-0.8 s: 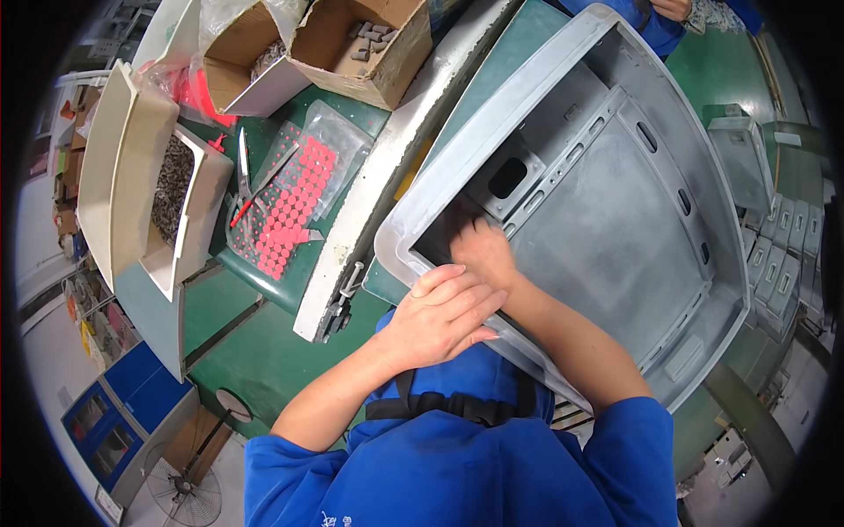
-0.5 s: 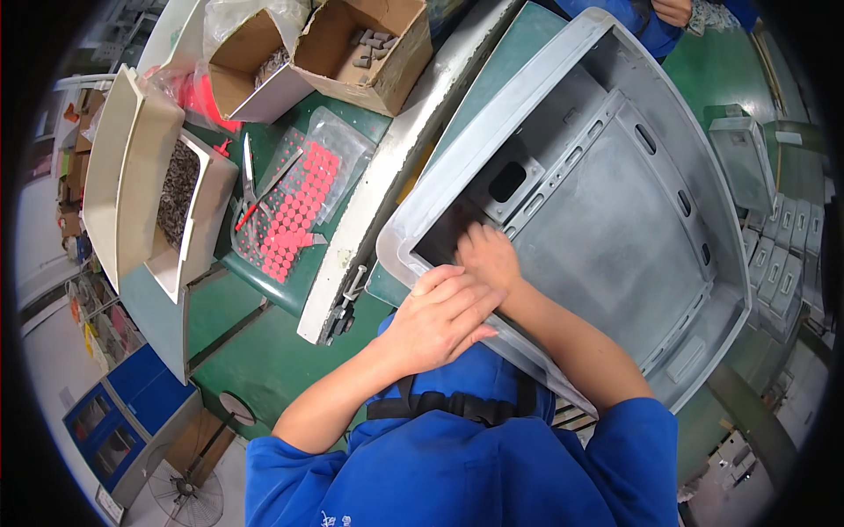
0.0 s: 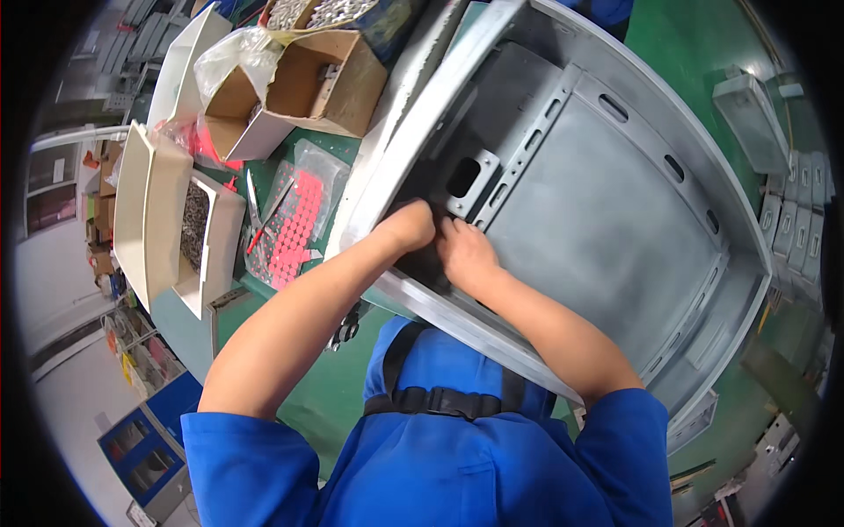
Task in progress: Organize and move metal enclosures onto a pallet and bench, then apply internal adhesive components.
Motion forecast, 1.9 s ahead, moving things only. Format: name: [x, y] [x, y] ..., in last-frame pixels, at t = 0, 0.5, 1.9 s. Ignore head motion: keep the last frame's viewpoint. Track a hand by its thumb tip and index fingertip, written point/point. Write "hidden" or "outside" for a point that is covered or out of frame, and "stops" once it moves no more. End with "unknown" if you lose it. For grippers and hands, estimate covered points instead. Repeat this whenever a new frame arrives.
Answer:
left hand: [425, 220]/[428, 224] [401, 202]/[407, 195] [411, 203]/[409, 197]
right hand: [443, 251]/[446, 250] [441, 256]/[440, 248] [437, 249]/[432, 236]

